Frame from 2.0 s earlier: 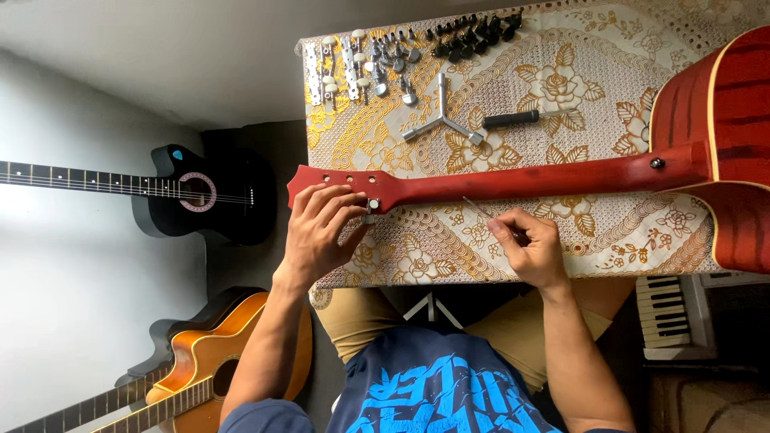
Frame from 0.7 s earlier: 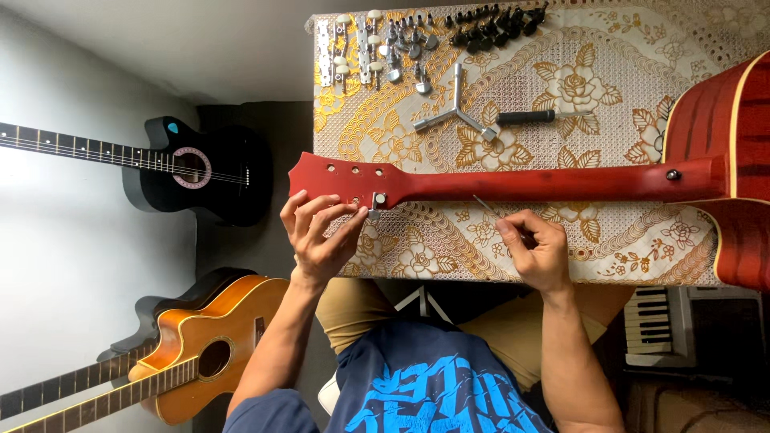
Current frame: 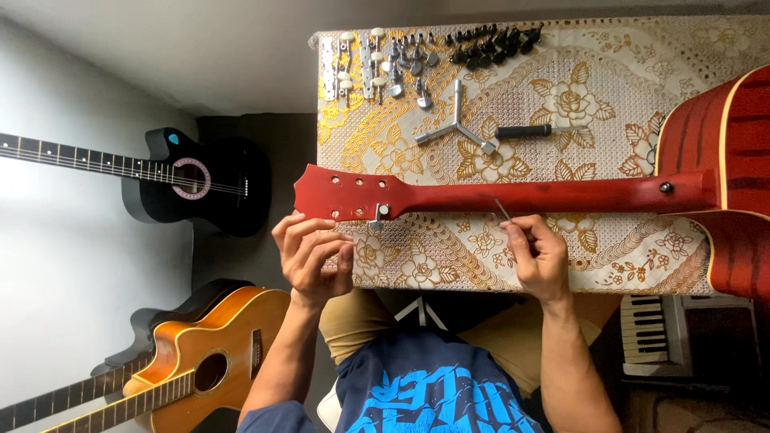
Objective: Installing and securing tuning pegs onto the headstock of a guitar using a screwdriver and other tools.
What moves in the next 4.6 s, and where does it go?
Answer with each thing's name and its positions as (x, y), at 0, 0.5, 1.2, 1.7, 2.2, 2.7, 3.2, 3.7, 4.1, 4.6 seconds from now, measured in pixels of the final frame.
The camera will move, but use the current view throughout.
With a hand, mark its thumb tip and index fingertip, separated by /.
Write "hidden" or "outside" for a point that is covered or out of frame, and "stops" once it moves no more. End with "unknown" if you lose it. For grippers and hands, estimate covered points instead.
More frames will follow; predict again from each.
small red-handled screwdriver: (513, 225) (538, 188) (431, 72) (470, 52) (493, 75) (488, 92) (488, 162) (461, 232) (482, 241) (485, 245)
chrome tuning peg: (423, 97) (423, 97) (423, 96) (439, 78) (448, 92) (446, 113) (430, 195) (410, 265) (354, 223) (361, 213)
left hand: (351, 246)/(352, 247) (292, 192)/(289, 168) (315, 202)/(324, 189) (309, 207)/(321, 195) (314, 203)/(322, 190) (307, 202)/(319, 191) (356, 244)/(347, 228) (405, 266)/(405, 262) (354, 224)/(345, 216) (361, 215)/(349, 207)
right hand: (511, 230)/(502, 229) (511, 177)/(510, 179) (419, 77)/(422, 74) (448, 68)/(442, 65) (460, 97)/(458, 83) (456, 109)/(455, 98) (451, 183)/(450, 179) (419, 246)/(423, 240) (444, 239)/(442, 236) (447, 242)/(446, 239)

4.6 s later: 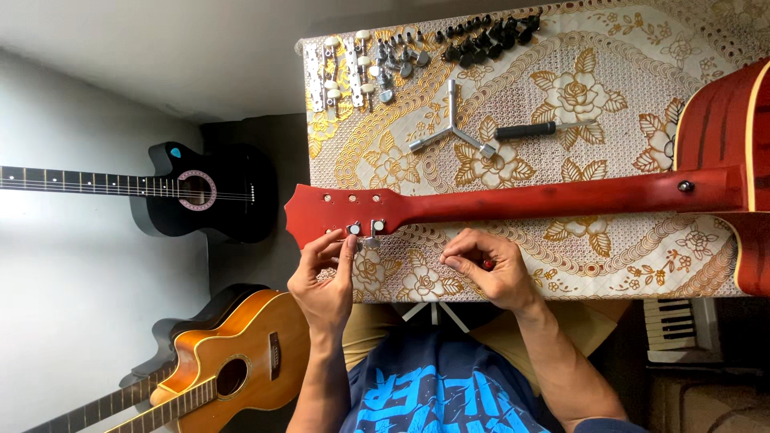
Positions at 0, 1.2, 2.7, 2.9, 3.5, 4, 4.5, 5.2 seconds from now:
small red-handled screwdriver: (486, 262) (499, 188) hidden hidden hidden hidden (424, 334) (414, 328)
chrome tuning peg: (386, 93) (386, 93) (381, 71) (383, 68) (396, 86) (408, 103) stops
left hand: (354, 238)/(341, 231) (281, 257)/(275, 233) (287, 253)/(285, 228) (292, 250)/(289, 228) (282, 263)/(265, 251) (429, 338)/(434, 334) (401, 320)/(405, 316) (392, 323)/(397, 325)
right hand: (445, 261)/(444, 257) (465, 181)/(455, 175) (398, 70)/(405, 81) (403, 64)/(404, 80) (370, 139)/(374, 139) (433, 343)/(429, 339) (447, 346)/(422, 320) (439, 344)/(412, 332)

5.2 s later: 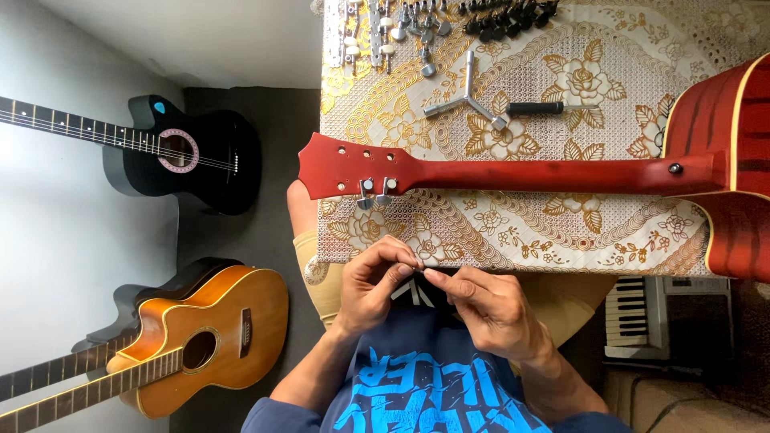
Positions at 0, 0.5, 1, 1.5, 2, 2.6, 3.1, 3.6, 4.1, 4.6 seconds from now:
small red-handled screwdriver: (428, 271) (420, 263) (427, 250) hidden hidden hidden hidden hidden hidden hidden
left hand: (408, 264)/(413, 266) (408, 256)/(410, 259) (418, 252)/(417, 245) (374, 206)/(375, 184) (370, 206)/(375, 184) (365, 203)/(377, 181) (364, 204)/(374, 183) (363, 206)/(373, 183) (357, 197)/(345, 189) (360, 187)/(350, 191)
right hand: (450, 290)/(429, 272) (444, 281)/(424, 261) (452, 272)/(425, 251) (475, 264)/(453, 244) (479, 251)/(456, 228) (439, 186)/(404, 178) (405, 168)/(419, 186) (403, 188)/(414, 189) (332, 175)/(340, 184) (348, 180)/(345, 171)

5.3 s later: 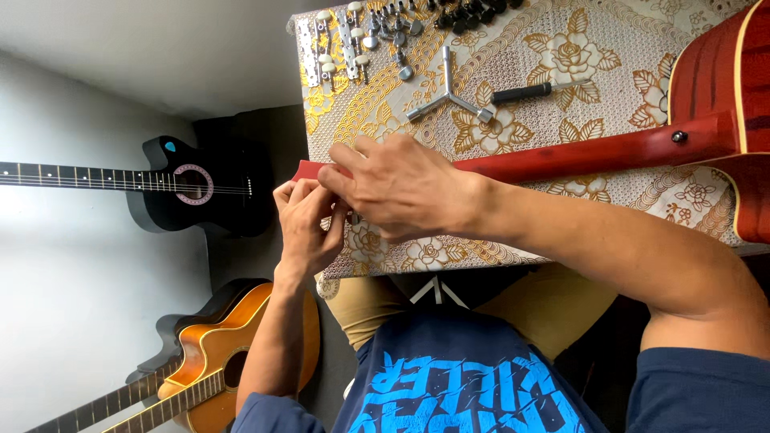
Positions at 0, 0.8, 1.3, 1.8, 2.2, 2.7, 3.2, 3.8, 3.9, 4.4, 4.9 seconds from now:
left hand: (344, 198)/(340, 207) (348, 208)/(337, 210) (355, 210)/(344, 207) (356, 207)/(339, 211) (354, 206)/(345, 209) (367, 203)/(347, 196) (361, 210)/(346, 204) (351, 212)/(348, 198) stops
right hand: (366, 189)/(336, 171) (352, 191)/(360, 195) (351, 188)/(357, 181) (354, 205)/(346, 194) (354, 205)/(345, 189) (360, 195)/(360, 184) (360, 200)/(358, 182) (361, 219)/(359, 206) (366, 214)/(368, 206) stops

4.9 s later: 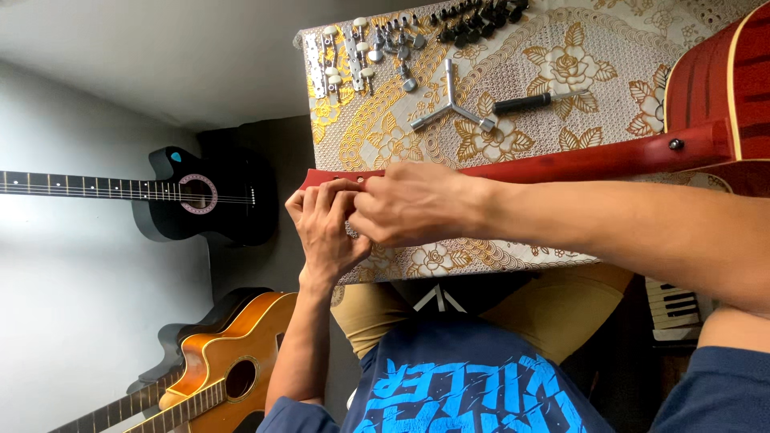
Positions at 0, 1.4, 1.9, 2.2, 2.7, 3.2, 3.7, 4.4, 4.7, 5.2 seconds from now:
left hand: (363, 219)/(360, 207) (369, 217)/(359, 205) (380, 211)/(357, 202) (372, 208)/(357, 207) (380, 209)/(354, 207) (371, 211)/(353, 209) (374, 205)/(357, 205) (370, 211)/(356, 205) (373, 212)/(356, 205) (368, 220)/(356, 205)
right hand: (375, 218)/(374, 211) (376, 202)/(378, 185) (376, 221)/(376, 211) (365, 203)/(373, 195) (377, 224)/(367, 216) (384, 201)/(375, 192) (370, 211)/(360, 200) (374, 215)/(359, 202) (380, 208)/(377, 197) (367, 217)/(364, 207)

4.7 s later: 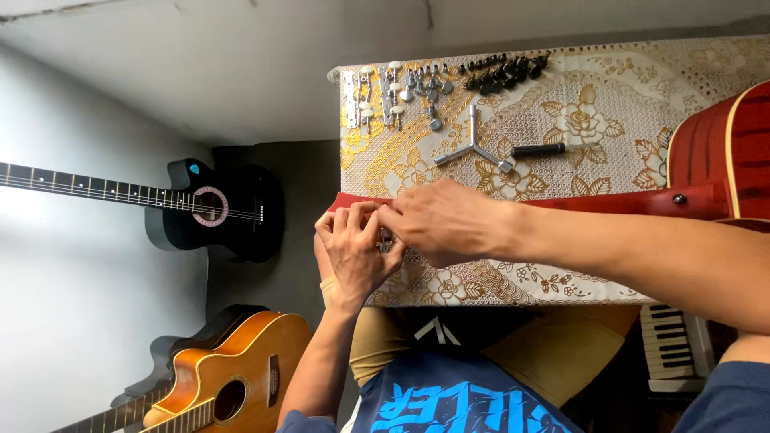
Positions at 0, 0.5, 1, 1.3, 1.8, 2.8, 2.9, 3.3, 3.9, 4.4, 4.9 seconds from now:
right hand: (408, 233)/(405, 223) (395, 241)/(392, 232) (392, 245)/(386, 226) (385, 248)/(393, 233) (397, 239)/(396, 229) (387, 229)/(383, 221) (382, 226)/(390, 220) (394, 242)/(389, 231) (399, 248)/(399, 239) (380, 240)/(393, 241) (381, 216)/(389, 231)

